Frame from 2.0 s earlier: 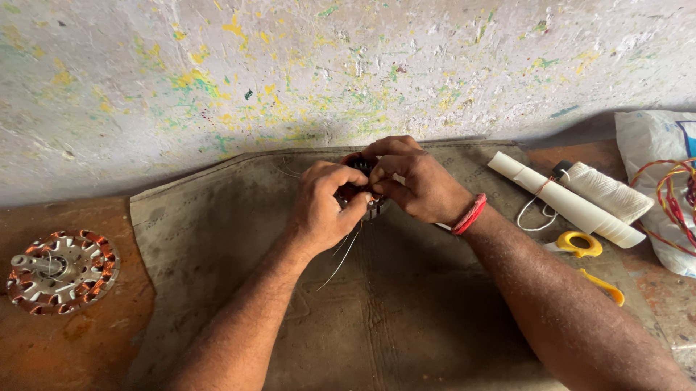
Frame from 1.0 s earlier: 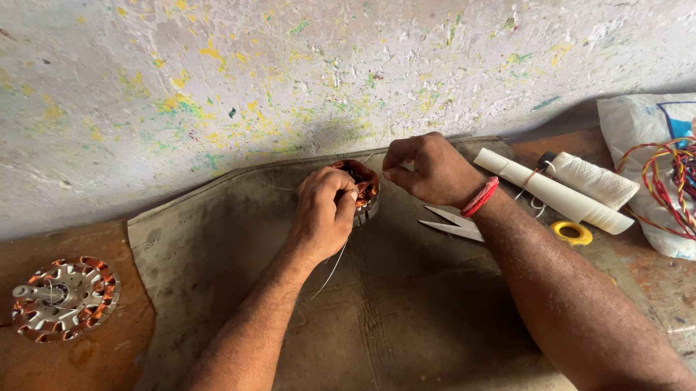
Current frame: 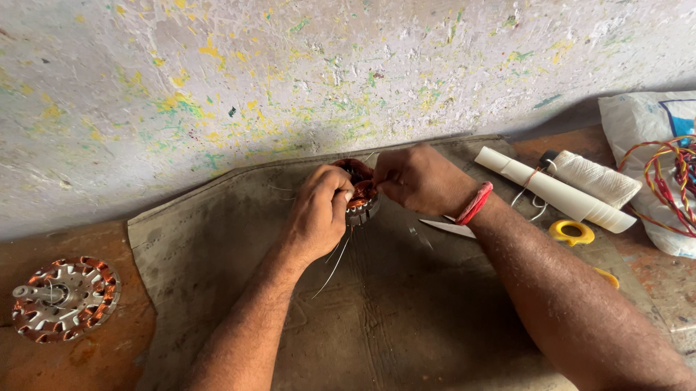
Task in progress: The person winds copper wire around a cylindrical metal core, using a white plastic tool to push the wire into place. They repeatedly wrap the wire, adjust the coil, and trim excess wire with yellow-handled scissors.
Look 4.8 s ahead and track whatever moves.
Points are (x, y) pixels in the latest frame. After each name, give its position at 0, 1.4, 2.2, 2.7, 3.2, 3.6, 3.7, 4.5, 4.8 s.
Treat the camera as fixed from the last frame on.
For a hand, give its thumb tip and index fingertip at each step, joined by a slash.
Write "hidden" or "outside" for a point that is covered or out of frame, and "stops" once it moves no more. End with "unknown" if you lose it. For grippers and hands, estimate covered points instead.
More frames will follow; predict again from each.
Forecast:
left hand: (347, 192)/(346, 194) (348, 195)/(345, 199) (347, 195)/(348, 188) (349, 195)/(345, 195) (351, 185)/(351, 188) (336, 184)/(334, 177) (335, 198)/(336, 167) (368, 222)/(353, 202) (371, 219)/(357, 201)
right hand: (386, 192)/(382, 185) (366, 198)/(369, 192) (356, 204)/(354, 185) (360, 197)/(364, 190) (360, 199)/(364, 189) (371, 188)/(372, 171) (376, 186)/(376, 167) (374, 214)/(355, 190) (373, 217)/(360, 201)

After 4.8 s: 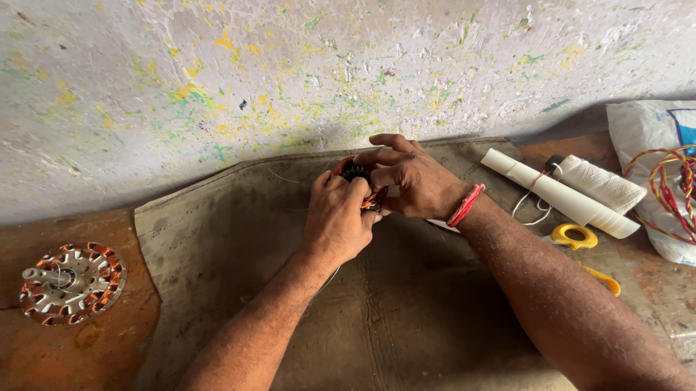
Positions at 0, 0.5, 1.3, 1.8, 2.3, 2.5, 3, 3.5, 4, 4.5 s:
left hand: (379, 214)/(366, 196) (361, 209)/(360, 180) (363, 186)/(366, 179) (358, 184)/(365, 159) (365, 190)/(364, 168) (365, 187)/(362, 175) (361, 177)/(355, 159) (353, 175)/(351, 148) (361, 189)/(348, 148) (351, 183)/(345, 148)
right hand: (381, 212)/(370, 196) (398, 198)/(379, 171) (392, 197)/(381, 169) (394, 178)/(385, 159) (384, 187)/(373, 176) (384, 191)/(374, 181) (389, 191)/(378, 184) (394, 178)/(385, 169) (376, 194)/(358, 178) (373, 190)/(361, 178)

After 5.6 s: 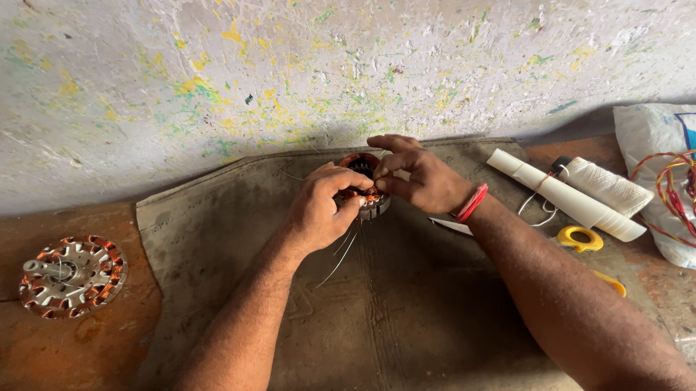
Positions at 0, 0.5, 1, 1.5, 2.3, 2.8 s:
left hand: (360, 197)/(367, 184) (357, 198)/(361, 174) (341, 195)/(359, 161) (345, 189)/(358, 161) (380, 197)/(382, 188) (354, 184)/(354, 184)
right hand: (381, 188)/(377, 184) (397, 164)/(387, 145) (378, 214)/(366, 198) (398, 189)/(398, 182) (390, 196)/(390, 200) (406, 183)/(395, 180)

